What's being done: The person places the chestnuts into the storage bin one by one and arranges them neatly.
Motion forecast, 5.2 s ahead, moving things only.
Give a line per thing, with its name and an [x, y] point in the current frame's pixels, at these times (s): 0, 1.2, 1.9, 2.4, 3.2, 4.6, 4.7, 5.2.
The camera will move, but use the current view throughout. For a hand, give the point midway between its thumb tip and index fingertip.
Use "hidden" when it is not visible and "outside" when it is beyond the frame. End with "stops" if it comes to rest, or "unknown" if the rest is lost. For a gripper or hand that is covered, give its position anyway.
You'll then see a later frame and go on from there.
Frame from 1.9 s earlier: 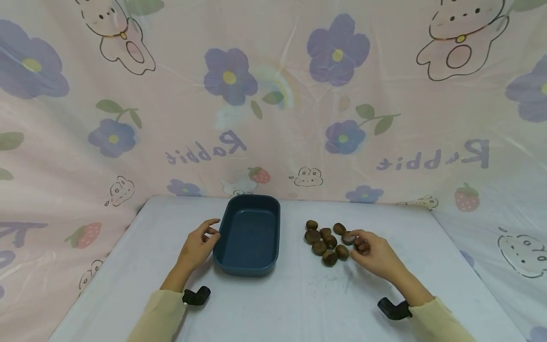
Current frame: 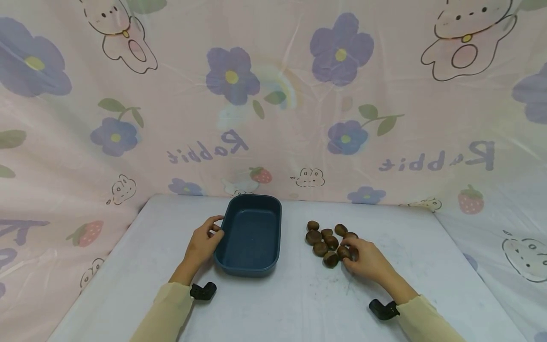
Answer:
brown chestnut: [344, 252] [335, 236] [314, 231] [294, 232] [272, 238] [264, 244] stops
right hand: [347, 255] [336, 238] [314, 234] [295, 235] [271, 241] [263, 248] stops

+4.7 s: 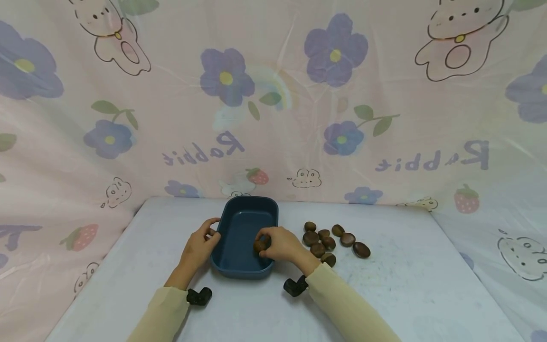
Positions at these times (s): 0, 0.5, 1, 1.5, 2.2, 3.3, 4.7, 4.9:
right hand: [259, 250] [260, 251] [260, 247] [264, 245] [274, 241] [310, 243] [332, 261] [332, 261]

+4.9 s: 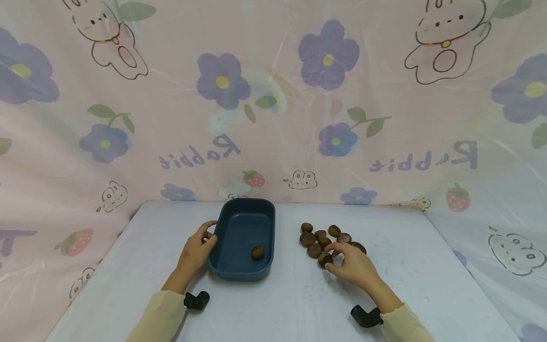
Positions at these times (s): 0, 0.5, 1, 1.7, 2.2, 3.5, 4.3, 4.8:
brown chestnut: [325, 259] [325, 260] [324, 260] [324, 263] [322, 263] [296, 247] [273, 246] [264, 249]
right hand: [329, 261] [327, 261] [327, 262] [330, 264] [328, 265] [300, 249] [277, 248] [268, 252]

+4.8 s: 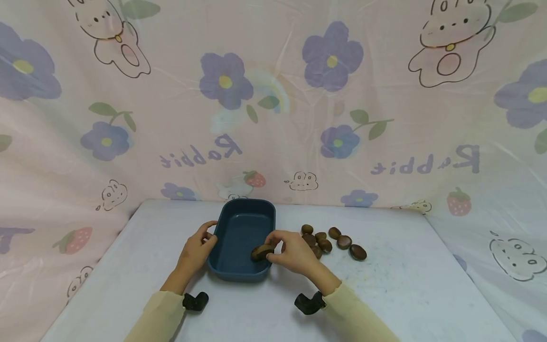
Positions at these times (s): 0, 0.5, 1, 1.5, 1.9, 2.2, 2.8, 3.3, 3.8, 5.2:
brown chestnut: [264, 251] [261, 254] [260, 256] [260, 257] [259, 258] [259, 260] [259, 264] stops
right hand: [268, 253] [264, 256] [263, 258] [261, 258] [260, 259] [260, 260] [261, 260] [260, 255] [265, 250] [303, 250]

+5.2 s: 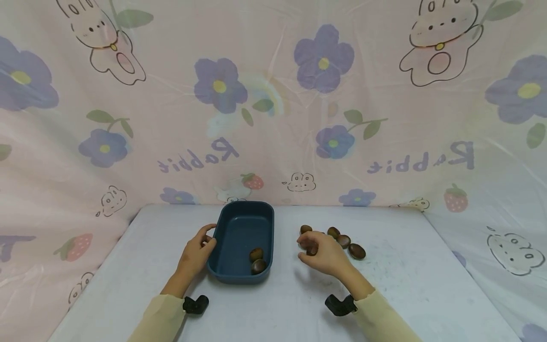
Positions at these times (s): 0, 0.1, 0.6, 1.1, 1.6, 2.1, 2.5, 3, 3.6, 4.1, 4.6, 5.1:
brown chestnut: [311, 251] [311, 251] [311, 251] [311, 251] [313, 253] [312, 252] [313, 252] [313, 252] [307, 250] [298, 246] [289, 242] [280, 236]
right hand: [301, 251] [304, 251] [314, 255] [315, 255] [314, 255] [314, 254] [314, 255] [314, 257] [308, 254] [299, 249] [292, 245] [281, 238]

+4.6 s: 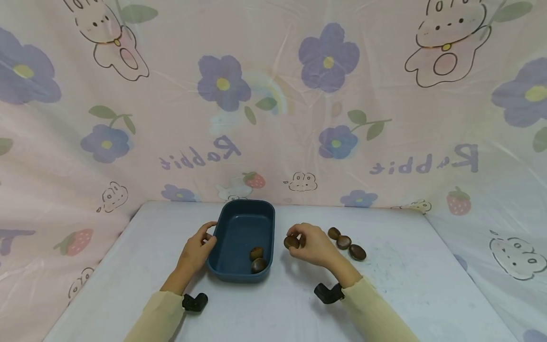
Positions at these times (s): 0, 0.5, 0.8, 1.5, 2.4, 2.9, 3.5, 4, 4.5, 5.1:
brown chestnut: [291, 242] [281, 235] [276, 232] [266, 230] [261, 236] [262, 238] stops
right hand: [293, 245] [281, 237] [275, 234] [264, 232] [259, 239] [261, 241] [261, 241] [261, 241] [261, 240] [273, 236]

